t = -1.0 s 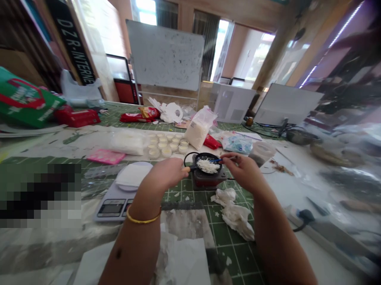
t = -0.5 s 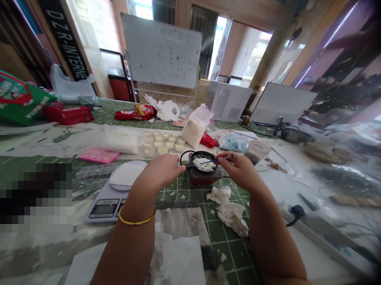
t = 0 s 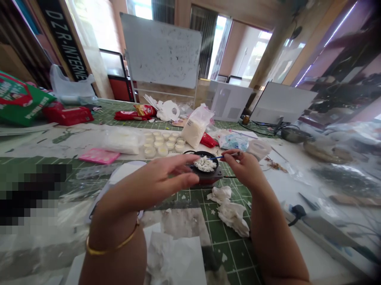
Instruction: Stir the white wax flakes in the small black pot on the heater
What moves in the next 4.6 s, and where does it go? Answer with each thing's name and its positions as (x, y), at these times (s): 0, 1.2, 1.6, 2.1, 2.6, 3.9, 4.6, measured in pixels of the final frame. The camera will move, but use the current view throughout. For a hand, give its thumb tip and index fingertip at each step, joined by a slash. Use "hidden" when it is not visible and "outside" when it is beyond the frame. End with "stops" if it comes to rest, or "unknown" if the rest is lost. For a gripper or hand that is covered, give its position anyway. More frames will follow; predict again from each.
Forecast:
thin blue stirring tool: (218, 157) (220, 163) (220, 164) (224, 158) (223, 158) (211, 164) (218, 165)
right hand: (227, 155)/(224, 155) (226, 157)/(223, 160) (226, 156)/(224, 162) (230, 152)/(227, 157) (230, 155)/(227, 158) (219, 162)/(215, 163) (225, 159)/(222, 164)

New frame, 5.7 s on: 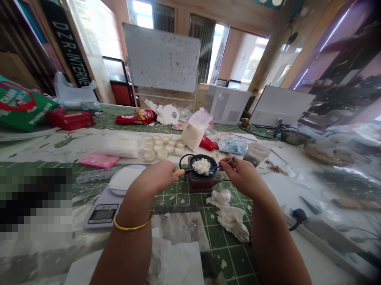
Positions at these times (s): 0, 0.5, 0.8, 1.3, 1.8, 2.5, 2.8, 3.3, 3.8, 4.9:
thin blue stirring tool: (217, 167) (212, 166) (214, 167) (214, 165) (217, 160) (210, 161) (211, 164) (214, 157) (212, 161) (214, 161)
right hand: (224, 161)/(221, 164) (220, 163)/(216, 163) (221, 162)/(217, 165) (221, 161)/(217, 162) (222, 159)/(217, 159) (215, 163)/(210, 162) (218, 162)/(214, 163) stops

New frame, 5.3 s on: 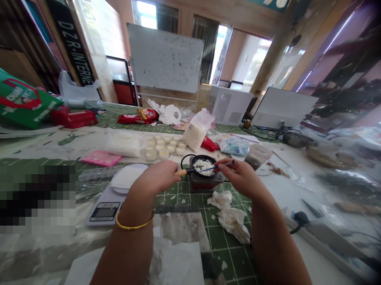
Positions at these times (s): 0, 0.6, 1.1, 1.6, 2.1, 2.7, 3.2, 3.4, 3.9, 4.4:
thin blue stirring tool: (211, 169) (216, 166) (215, 168) (217, 162) (217, 163) (216, 162) (214, 163) (210, 167) (215, 167) (217, 167)

